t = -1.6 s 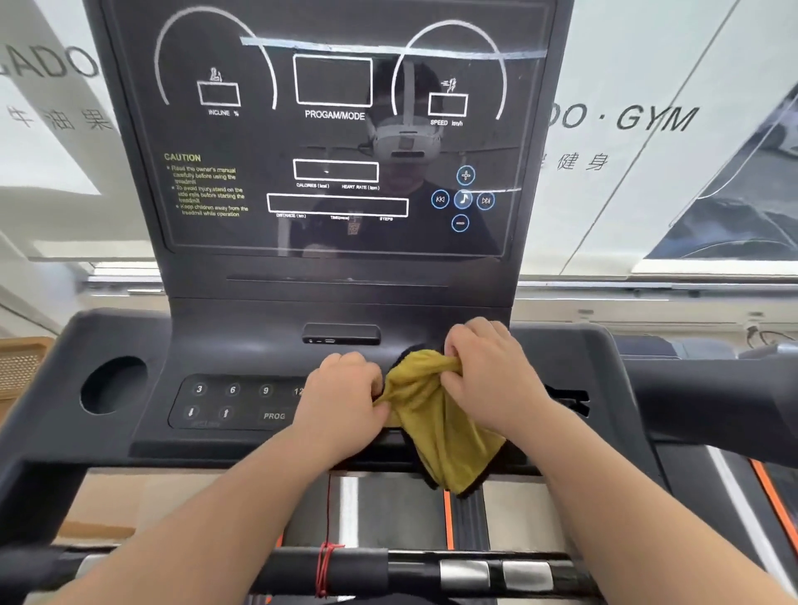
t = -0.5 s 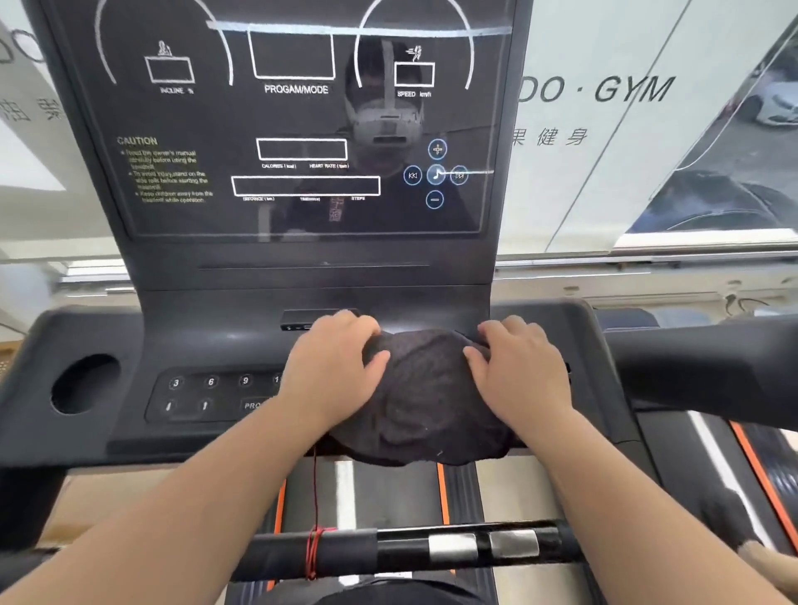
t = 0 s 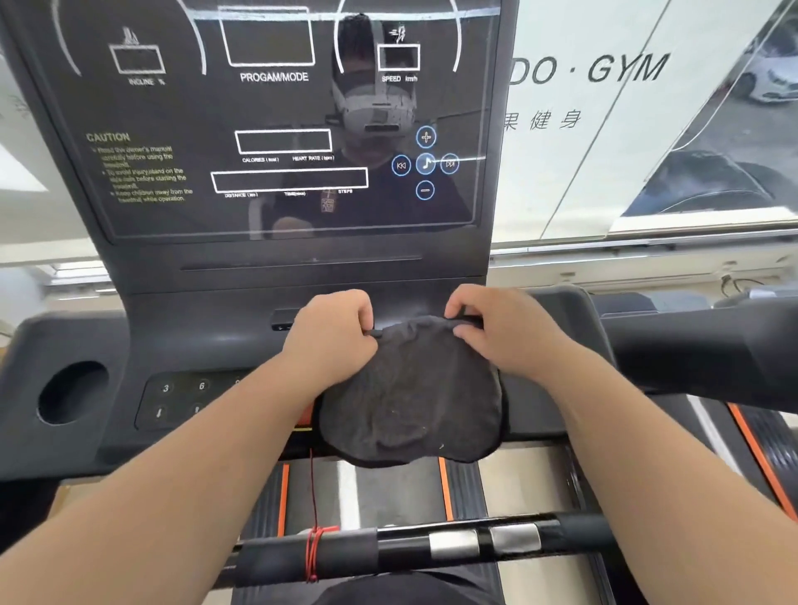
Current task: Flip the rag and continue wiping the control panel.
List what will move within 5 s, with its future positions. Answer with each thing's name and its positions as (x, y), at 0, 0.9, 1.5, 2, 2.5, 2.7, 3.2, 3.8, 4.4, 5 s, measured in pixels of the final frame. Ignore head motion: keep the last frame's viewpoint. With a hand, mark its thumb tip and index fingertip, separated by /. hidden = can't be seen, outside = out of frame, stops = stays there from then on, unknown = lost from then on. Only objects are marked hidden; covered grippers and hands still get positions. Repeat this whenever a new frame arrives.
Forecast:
gray and yellow rag: (411, 389) (419, 344) (418, 360) (449, 380) (379, 395) (417, 381) (253, 378) (222, 383) (189, 385) (175, 300)
left hand: (360, 339)/(366, 331) (392, 313)/(385, 309) (334, 314)/(325, 318) (259, 369)/(242, 361) (208, 387)/(196, 379) (175, 385)/(170, 381) (86, 387)/(102, 382) (50, 380)/(74, 367) (59, 356)/(83, 344) (64, 267)/(82, 237)
right hand: (459, 326)/(451, 318) (411, 366)/(433, 314) (386, 331)/(453, 294) (402, 397)/(434, 325) (334, 436)/(352, 356) (364, 382)/(409, 319) (154, 386)/(225, 320) (159, 376)/(209, 317) (138, 408)/(161, 333) (159, 306)/(170, 223)

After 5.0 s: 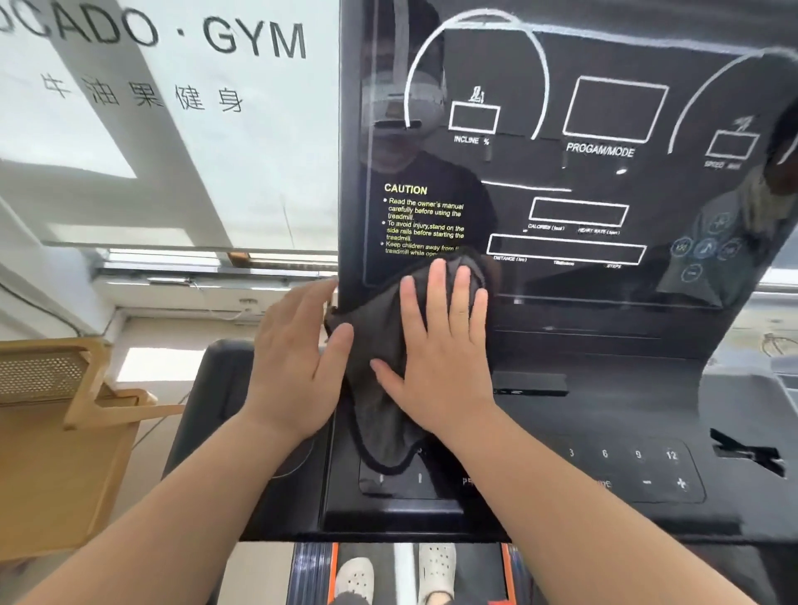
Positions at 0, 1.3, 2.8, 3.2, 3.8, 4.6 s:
gray and yellow rag: (405, 355) (478, 101) (524, 153) (436, 127) (414, 81) (410, 143)
left hand: (341, 322)/(336, 284) (292, 214)/(345, 205) (294, 200)/(347, 187) (279, 204)/(342, 198) (283, 210)/(344, 199) (293, 220)/(338, 204)
right hand: (378, 356)/(414, 274) (398, 168)/(391, 19) (441, 176)/(487, 58) (356, 141)/(379, 26) (318, 62)/outside (332, 161)/(343, 46)

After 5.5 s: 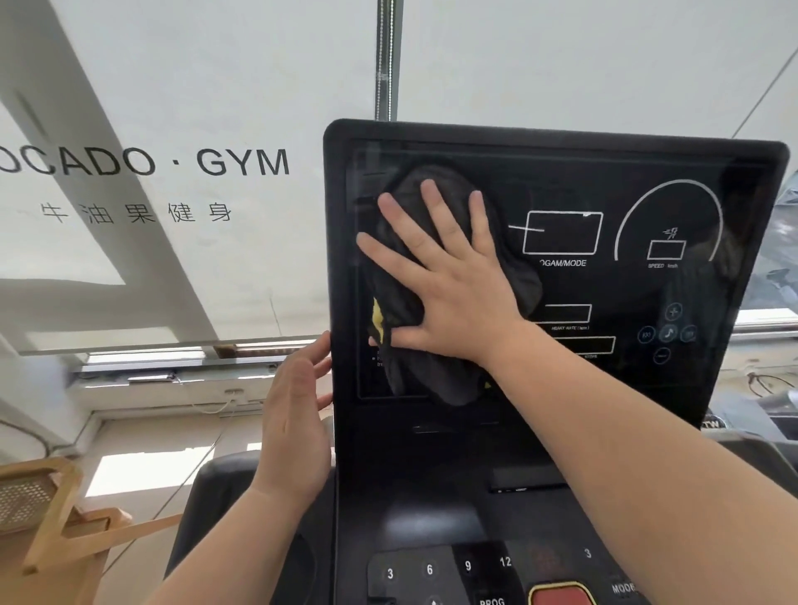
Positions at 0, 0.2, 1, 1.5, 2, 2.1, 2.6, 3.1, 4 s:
gray and yellow rag: (449, 284) (497, 286) (419, 272) (469, 223) (460, 393) (475, 432) (544, 489) (526, 483) (545, 384)
left hand: (294, 356)/(331, 326) (295, 355)/(334, 326) (270, 354)/(331, 325) (256, 357)/(327, 330) (341, 390)/(335, 347) (363, 410)/(340, 362) (433, 497)/(414, 439) (467, 497)/(433, 441) (494, 424)/(445, 374)
right hand: (375, 320)/(369, 227) (456, 303)/(420, 239) (323, 280)/(408, 180) (370, 226)/(435, 120) (401, 423)/(389, 363) (430, 449)/(406, 388) (541, 470)/(540, 414) (475, 490)/(472, 425) (506, 390)/(520, 302)

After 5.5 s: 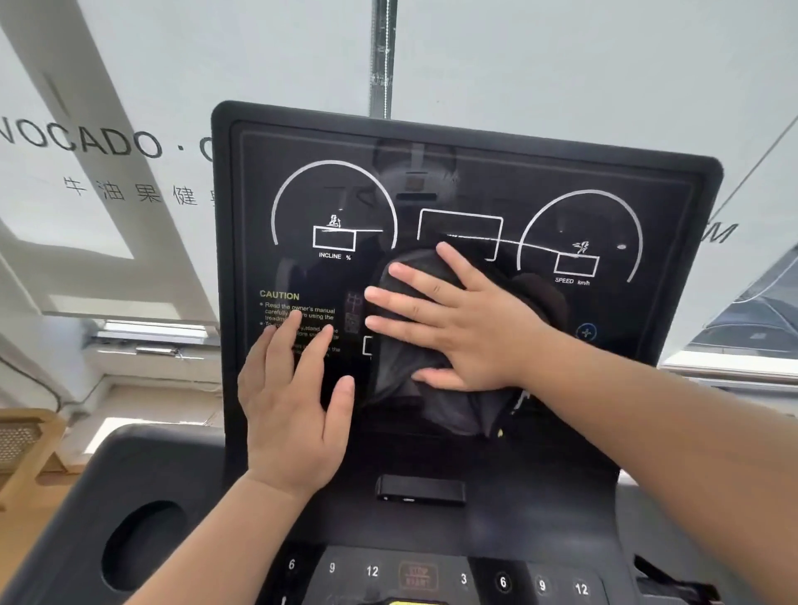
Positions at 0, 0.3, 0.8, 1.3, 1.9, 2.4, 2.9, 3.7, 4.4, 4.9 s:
gray and yellow rag: (455, 343) (476, 231) (549, 253) (462, 269) (581, 260) (623, 296) (546, 409) (596, 458) (542, 494) (507, 577)
left hand: (339, 373)/(320, 331) (342, 383)/(320, 336) (411, 372)/(385, 316) (402, 378)/(385, 318) (459, 405)/(430, 344) (464, 434)/(443, 383) (449, 473)/(431, 440) (439, 485)/(422, 469) (434, 496)/(417, 469) (426, 529)/(412, 499)
right hand: (416, 365)/(374, 306) (423, 242)/(417, 140) (507, 258)/(541, 170) (397, 267)/(419, 182) (536, 230)/(584, 163) (589, 268)/(616, 208) (506, 407)/(502, 354) (544, 432)/(556, 377) (507, 492)/(536, 425) (469, 591)/(477, 507)

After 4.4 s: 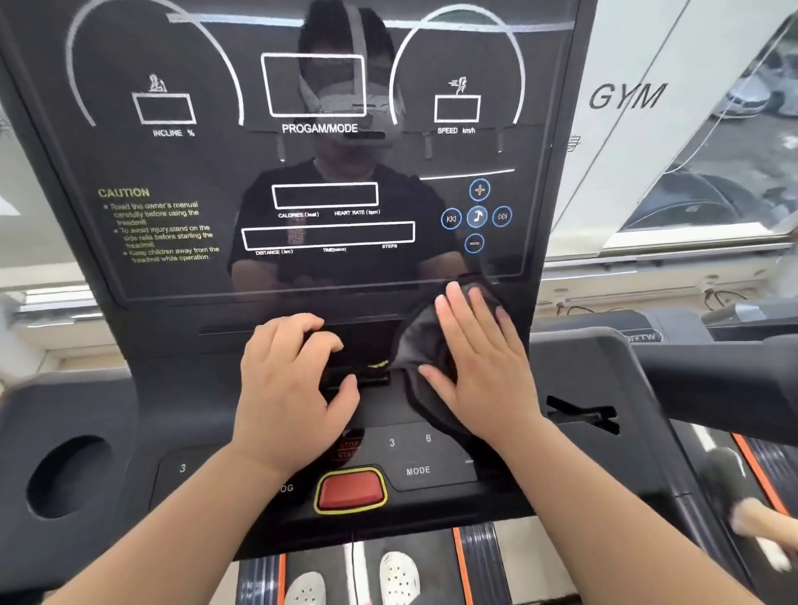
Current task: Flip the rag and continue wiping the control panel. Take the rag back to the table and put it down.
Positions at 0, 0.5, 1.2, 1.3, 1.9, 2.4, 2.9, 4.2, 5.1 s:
gray and yellow rag: (459, 359) (431, 434) (441, 463) (478, 439) (481, 452) (474, 474) (500, 551) hidden hidden
left hand: (346, 375)/(330, 356) (345, 406)/(331, 385) (369, 451)/(356, 429) (376, 454)/(363, 431) (416, 468)/(389, 448) (407, 454)/(401, 456) (436, 480)/(447, 483) unknown
right hand: (429, 365)/(449, 298) (396, 451)/(403, 383) (426, 510)/(412, 420) (450, 462)/(446, 380) (445, 455)/(465, 383) (516, 471)/(539, 447) outside/(572, 583) unknown

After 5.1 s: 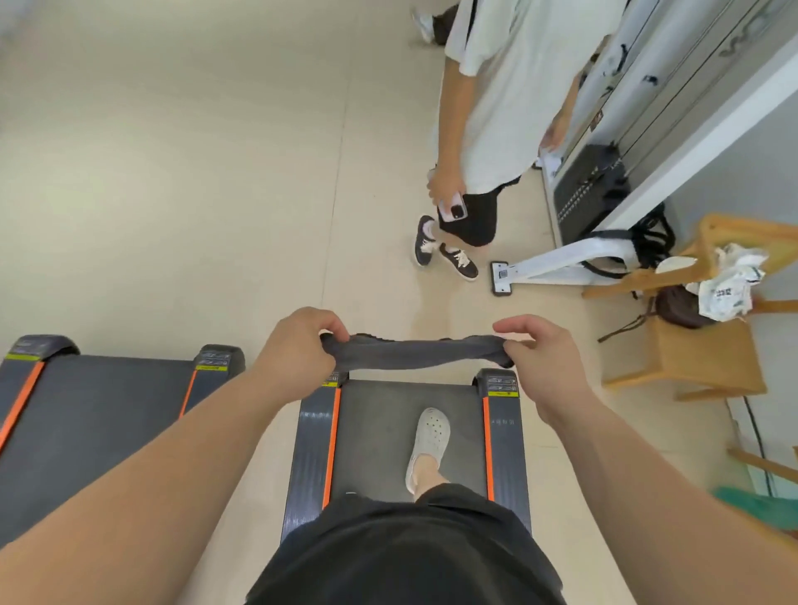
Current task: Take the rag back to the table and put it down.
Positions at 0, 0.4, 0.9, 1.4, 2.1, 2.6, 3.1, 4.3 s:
gray and yellow rag: (419, 353) (457, 263) (497, 203) (555, 175) (585, 216) (669, 233) (787, 294) outside
left hand: (317, 354)/(346, 342) (359, 263)/(388, 257) (426, 183)/(435, 187) (501, 133)/(506, 139) (582, 185)/(586, 188) (694, 235)/(695, 236) outside outside
right hand: (518, 348)/(497, 331) (530, 261)/(522, 246) (573, 224)/(560, 221) (616, 205)/(617, 199) (617, 230)/(616, 231) (702, 231)/(684, 227) outside/(792, 312) outside

